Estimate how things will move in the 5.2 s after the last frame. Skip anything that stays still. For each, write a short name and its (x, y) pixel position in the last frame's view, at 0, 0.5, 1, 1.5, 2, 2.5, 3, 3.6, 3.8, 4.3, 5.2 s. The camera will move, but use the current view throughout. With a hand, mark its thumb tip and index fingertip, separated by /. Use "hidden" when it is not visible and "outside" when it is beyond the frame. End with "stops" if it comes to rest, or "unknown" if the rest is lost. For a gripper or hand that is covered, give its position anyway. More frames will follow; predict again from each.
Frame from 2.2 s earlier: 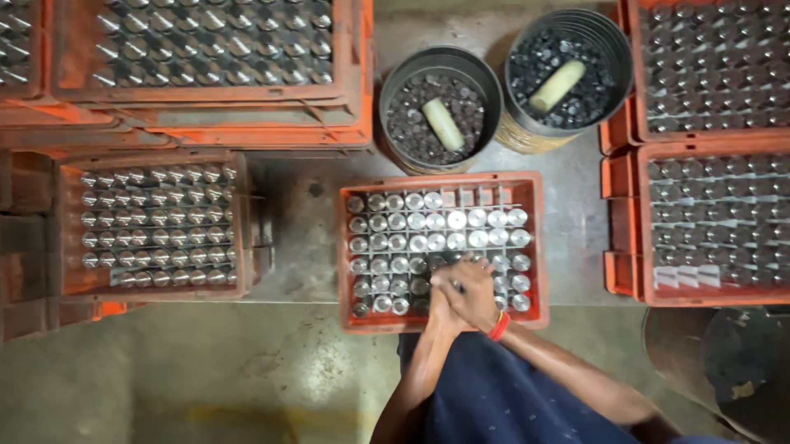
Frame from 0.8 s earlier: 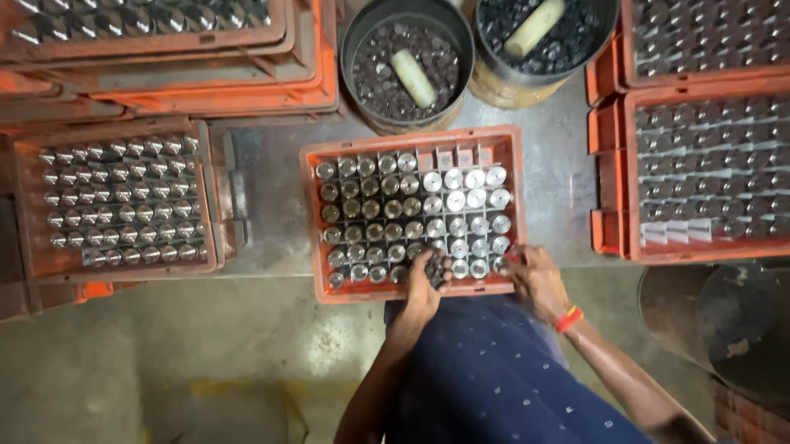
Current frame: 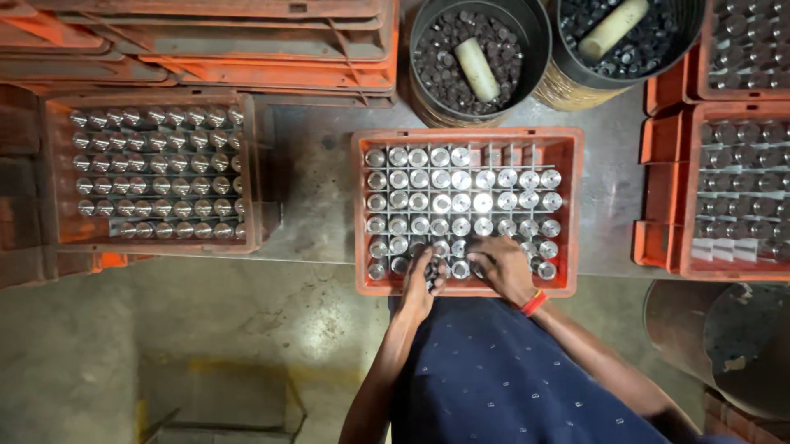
handful of small dark caps: (433, 273) (449, 263) (433, 253) (434, 241) (449, 238) (435, 234) (432, 232) (455, 255) (451, 255) (472, 259) (448, 252)
left hand: (430, 252)/(437, 257) (451, 247)/(457, 240) (431, 230)/(442, 232) (429, 224)/(441, 227) (450, 222)/(453, 214) (434, 213)/(438, 208) (422, 213)/(435, 216) (453, 231)/(462, 231) (444, 241)/(455, 241) (471, 237)/(475, 236) (443, 230)/(451, 228)
right hand: (472, 256)/(474, 251) (462, 252)/(457, 244) (463, 220)/(467, 214) (471, 208)/(474, 202) (456, 221)/(451, 215) (464, 173)/(464, 166) (466, 153)/(469, 150) (484, 241)/(484, 234) (494, 256)/(496, 251) (481, 255)/(477, 244) (492, 214)/(494, 207)

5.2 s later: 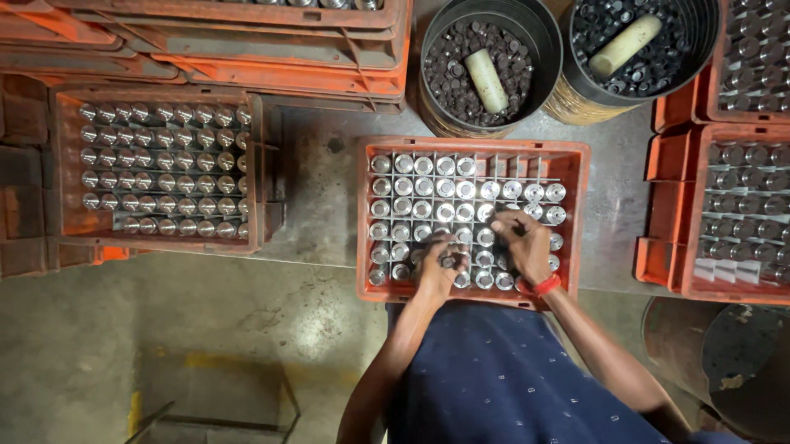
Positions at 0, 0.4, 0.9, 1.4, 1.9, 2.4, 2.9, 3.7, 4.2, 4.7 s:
handful of small dark caps: (449, 259) (457, 257) (458, 248) (475, 264) (470, 264) (483, 267) (450, 275) (419, 256) (477, 249) (467, 254)
left hand: (445, 237)/(453, 235) (449, 227)/(465, 226) (450, 231)/(460, 231) (482, 247)/(476, 225) (464, 249)/(469, 243) (490, 248)/(497, 244) (452, 251)/(457, 249) (419, 233)/(426, 230) (468, 233)/(489, 231) (460, 233)/(472, 228)
right hand: (495, 224)/(497, 217) (492, 214)/(493, 201) (497, 194)/(499, 188) (489, 254)/(480, 240) (507, 266)/(505, 259) (503, 253)/(497, 243) (504, 227)/(504, 220) (467, 84)/(476, 83) (468, 238)/(473, 234) (499, 207)/(503, 201)

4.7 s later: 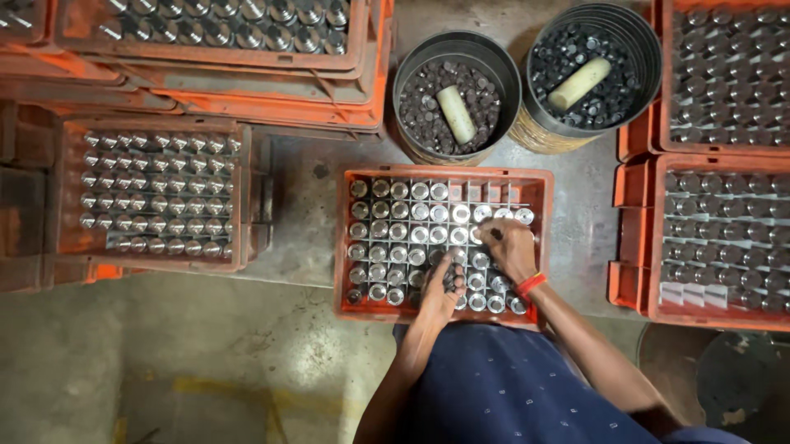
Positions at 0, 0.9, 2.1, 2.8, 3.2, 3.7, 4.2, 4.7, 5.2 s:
handful of small dark caps: (451, 277) (447, 280) (487, 315) (468, 300) (454, 290) (482, 292) (458, 284) (475, 290) (459, 286)
left hand: (444, 257)/(455, 253) (441, 262)/(451, 259) (475, 294)/(476, 275) (465, 275)/(470, 278) (454, 265)/(461, 272) (484, 269)/(486, 259) (459, 258)/(468, 264) (482, 265)/(491, 260) (454, 263)/(462, 269)
right hand: (479, 233)/(484, 227) (474, 205)/(477, 202) (490, 296)/(488, 289) (479, 298)/(480, 285) (508, 276)/(510, 270) (490, 280)/(486, 267) (499, 237)/(503, 235) (487, 271)/(481, 262) (506, 217)/(506, 216)

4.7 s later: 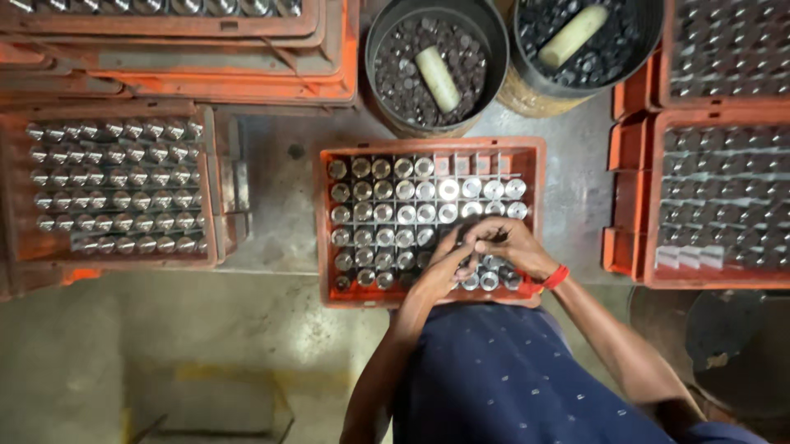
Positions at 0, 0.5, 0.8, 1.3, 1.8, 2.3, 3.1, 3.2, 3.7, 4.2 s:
handful of small dark caps: (465, 263) (449, 259) (450, 252) (459, 266) (457, 273) (470, 267) (465, 264) (464, 264) (478, 265) (450, 273)
left hand: (472, 237)/(481, 231) (443, 236)/(451, 242) (438, 228)/(449, 236) (456, 244)/(463, 248) (456, 250)/(466, 250) (470, 243)/(479, 250) (466, 244)/(474, 240) (460, 246)/(465, 245) (482, 247)/(480, 229) (452, 254)/(453, 249)
right hand: (477, 243)/(471, 234) (494, 185)/(494, 183) (490, 196)/(497, 184) (513, 252)/(515, 242) (513, 258)/(514, 249) (518, 253)/(524, 239) (518, 225)/(523, 216) (515, 218)/(518, 213) (489, 249)/(482, 244) (507, 189)/(508, 176)

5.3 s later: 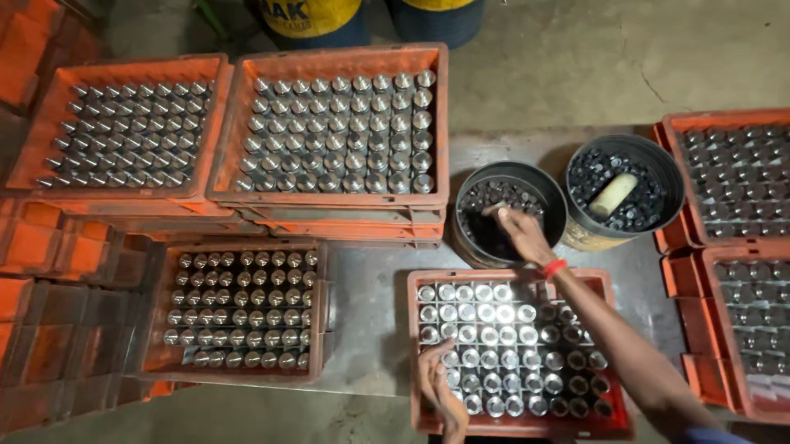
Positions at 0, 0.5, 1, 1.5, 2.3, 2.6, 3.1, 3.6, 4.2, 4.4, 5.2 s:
cream plastic cylindrical rod: (504, 218) (544, 227) (567, 382) (649, 414) (628, 380) (587, 354) (581, 326) (577, 306) (562, 303) (534, 308) (548, 350)
left hand: (440, 365)/(446, 349) (431, 367)/(414, 356) (543, 405)/(533, 381) (455, 378)/(435, 370) (386, 350)/(371, 352) (385, 351)/(371, 352) (390, 351)/(376, 351) (391, 351)/(379, 352) (400, 353)/(384, 354) stops
right hand: (499, 211)/(489, 212) (544, 226)/(567, 191) (572, 389)/(591, 350) (625, 420)/(655, 405) (603, 378)/(616, 368) (575, 356)/(584, 333) (575, 326)/(587, 302) (571, 307)/(583, 282) (547, 301)/(554, 279) (531, 303)/(536, 280) (543, 353)/(551, 330)

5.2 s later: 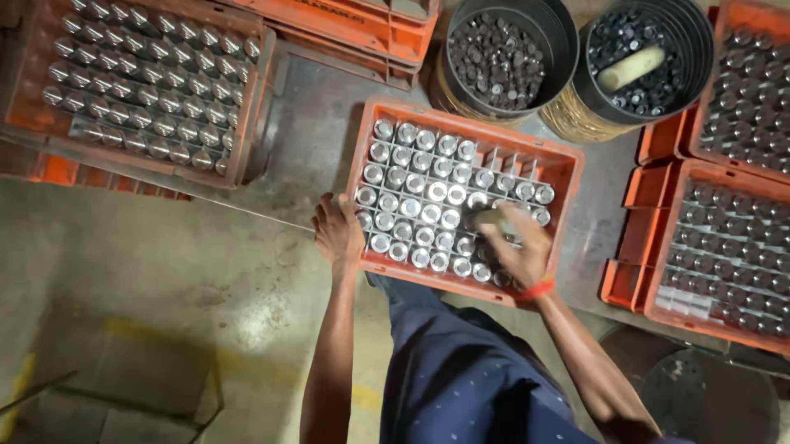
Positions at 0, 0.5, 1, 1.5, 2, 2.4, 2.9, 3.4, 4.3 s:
cream plastic cylindrical rod: (496, 223) (495, 246) (500, 268) (478, 244) (453, 240) (452, 219) (459, 201) (468, 172) (507, 147)
left hand: (345, 196)/(329, 195) (347, 194)/(332, 193) (347, 190)/(333, 191) (351, 196)/(339, 197) (361, 204)/(352, 204) (374, 206)/(356, 195) stops
right hand: (488, 230)/(505, 209) (487, 254)/(499, 233) (487, 276)/(501, 257) (467, 253)/(480, 233) (443, 250)/(452, 230) (448, 229)/(458, 205) (460, 205)/(473, 185) (463, 178)/(479, 151) (498, 145)/(528, 118)

